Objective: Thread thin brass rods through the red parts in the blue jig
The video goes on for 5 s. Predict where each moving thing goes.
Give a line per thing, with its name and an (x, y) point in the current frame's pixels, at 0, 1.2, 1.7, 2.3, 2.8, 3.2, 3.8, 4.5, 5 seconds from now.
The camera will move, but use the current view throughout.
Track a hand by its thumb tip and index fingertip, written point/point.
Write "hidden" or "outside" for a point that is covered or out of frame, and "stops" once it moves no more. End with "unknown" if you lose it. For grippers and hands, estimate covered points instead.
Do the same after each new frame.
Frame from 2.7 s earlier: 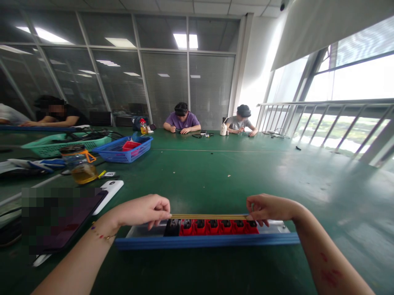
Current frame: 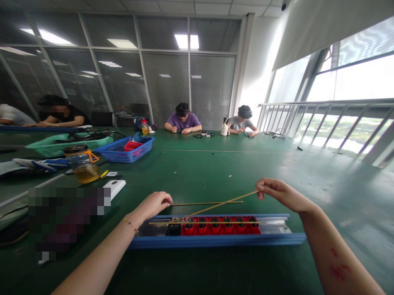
thin brass rod: (214, 206) (213, 203) (208, 204) (209, 204) (210, 204) (209, 204) (205, 205) (205, 206) (205, 196)
thin brass rod: (203, 223) (203, 223) (203, 223) (204, 223) (216, 195) (214, 206) (206, 206) (205, 206) (205, 197)
left hand: (171, 204)/(172, 206) (173, 207)/(171, 207) (171, 205)/(171, 206) (172, 205)/(171, 206) (172, 204)/(171, 206) (172, 204)/(171, 206) (172, 199)/(170, 190) (167, 206)/(172, 208) (171, 197)/(176, 198)
right hand: (261, 187)/(259, 194) (252, 201)/(254, 202) (243, 200)/(241, 201) (249, 223)/(252, 220) (261, 193)/(262, 203) (253, 200)/(256, 208) (237, 205)/(237, 205) (239, 204)/(236, 207) (235, 201)/(233, 201)

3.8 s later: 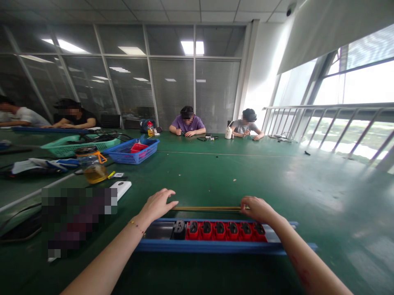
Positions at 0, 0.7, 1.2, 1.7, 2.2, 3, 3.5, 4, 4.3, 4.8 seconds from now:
thin brass rod: (209, 208) (210, 210) (210, 200) (212, 200) (217, 197) (214, 223) (214, 223) (213, 223) (215, 213) (207, 199)
thin brass rod: (209, 209) (210, 210) (210, 200) (212, 201) (217, 199) (214, 224) (214, 226) (210, 226) stops
thin brass rod: (211, 210) (210, 211) (210, 201) (212, 202) (217, 200) (214, 226) (214, 228) (210, 229) stops
left hand: (177, 201)/(175, 193) (172, 208)/(176, 211) (176, 200)/(181, 201) (186, 200)/(186, 203) (185, 196)/(185, 201) (179, 222)/(175, 224) (179, 226)/(176, 224) (173, 220)/(171, 224) (177, 202)/(176, 207) (175, 196)/(174, 199)
right hand: (242, 210)/(242, 210) (245, 209)/(242, 212) (241, 206)/(239, 206) (241, 201)/(242, 207) (254, 202)/(255, 207) (256, 229)/(260, 227) (256, 230)/(262, 226) (260, 227)/(264, 227) (262, 225)/(262, 222) (265, 216)/(259, 209)

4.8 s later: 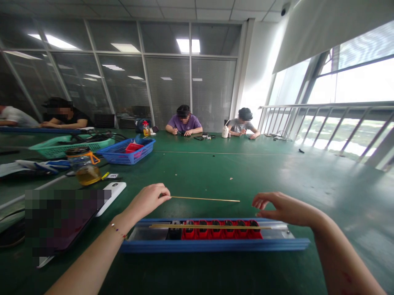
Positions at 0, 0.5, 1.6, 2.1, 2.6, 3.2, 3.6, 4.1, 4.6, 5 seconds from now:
thin brass rod: (206, 225) (205, 226) (221, 193) (216, 206) (208, 206) stops
thin brass rod: (205, 228) (205, 228) (205, 228) (205, 228) (205, 228) (206, 228) (206, 225) (223, 202) (207, 205) (206, 206)
left hand: (171, 196)/(170, 199) (169, 204)/(172, 206) (172, 205)/(172, 207) (176, 203)/(173, 207) (172, 206)/(172, 207) stops
right hand: (260, 214)/(254, 207) (259, 229)/(256, 224) (271, 195)/(271, 204) (254, 205)/(254, 206) (243, 207)/(238, 209) (255, 227)/(255, 221) (260, 225)/(259, 225) (275, 202)/(269, 205) (241, 203)/(240, 205) (240, 205)/(234, 202)

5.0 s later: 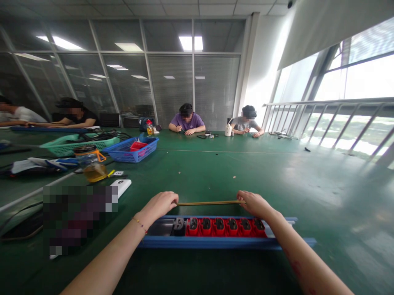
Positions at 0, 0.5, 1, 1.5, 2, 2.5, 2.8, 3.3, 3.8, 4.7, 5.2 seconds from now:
thin brass rod: (209, 202) (209, 206) (212, 198) (214, 213) (214, 218) (214, 219) (213, 219) (217, 211) (203, 192) (209, 203) (208, 202)
thin brass rod: (209, 203) (209, 206) (211, 199) (214, 214) (214, 220) (214, 222) (210, 222) (210, 222) (209, 221) (209, 216) (223, 192)
thin brass rod: (209, 204) (209, 206) (212, 199) (214, 216) (214, 222) (214, 224) (210, 224) stops
left hand: (175, 204)/(176, 206) (170, 205)/(174, 206) (178, 201)/(181, 201) (179, 214)/(172, 220) (178, 221)/(175, 221) (178, 224)/(176, 222) (176, 219)/(172, 222) (181, 202)/(183, 205) (168, 186)/(169, 187) (174, 204)/(176, 205) (174, 202)/(176, 205)
right hand: (244, 204)/(238, 200) (246, 207)/(241, 206) (245, 202)/(244, 202) (258, 217)/(260, 221) (257, 222)/(260, 221) (258, 224)/(261, 220) (256, 220)/(259, 219) (256, 221)/(259, 219) (262, 223)/(266, 226) (257, 209)/(258, 213) (272, 190)/(268, 196)

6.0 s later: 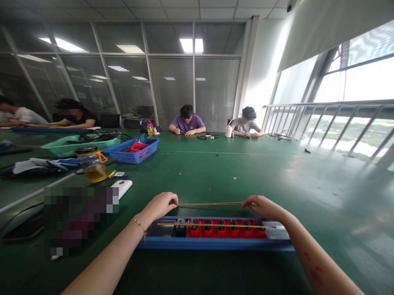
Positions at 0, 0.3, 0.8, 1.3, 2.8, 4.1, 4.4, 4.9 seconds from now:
thin brass rod: (209, 204) (210, 203) (210, 202) (210, 202) (208, 202) (209, 200) (216, 194) (218, 215)
thin brass rod: (212, 203) (211, 204) (213, 204) (213, 204) (208, 202) (209, 200) (217, 194) (218, 215)
thin brass rod: (211, 225) (211, 225) (211, 225) (206, 218) (209, 203) (208, 201) (216, 195) (218, 217)
left hand: (176, 206)/(177, 207) (176, 204)/(178, 206) (177, 202)/(179, 204) (177, 202)/(179, 205) (180, 205)/(176, 204) (174, 201)/(176, 201) (181, 196)/(182, 196) (180, 215)/(176, 220)
right hand: (249, 206)/(243, 208) (245, 208)/(238, 208) (258, 219)/(259, 219) (255, 207)/(254, 214) (242, 202)/(242, 204) (247, 204)/(243, 204) (253, 198)/(251, 198) (264, 217)/(262, 218)

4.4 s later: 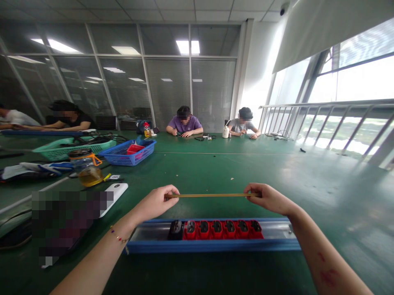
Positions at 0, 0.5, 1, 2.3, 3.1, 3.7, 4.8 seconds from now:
thin brass rod: (212, 195) (214, 216) (211, 221) (196, 195) (205, 203) (207, 205) (207, 206)
thin brass rod: (212, 195) (214, 217) (211, 223) (206, 224) (207, 223) (216, 209) (209, 205)
thin brass rod: (212, 196) (214, 219) (212, 225) (206, 226) stops
left hand: (177, 198)/(178, 198) (175, 218)/(171, 223) (174, 224)/(171, 224) (151, 189)/(151, 188) (169, 204)/(168, 205) (170, 206)/(171, 208) (173, 208)/(171, 208)
right hand: (249, 199)/(247, 198) (259, 218)/(258, 219) (256, 224)/(258, 222) (259, 226)/(262, 226) (262, 224)/(263, 224) (263, 193)/(261, 202) (248, 203)/(243, 204)

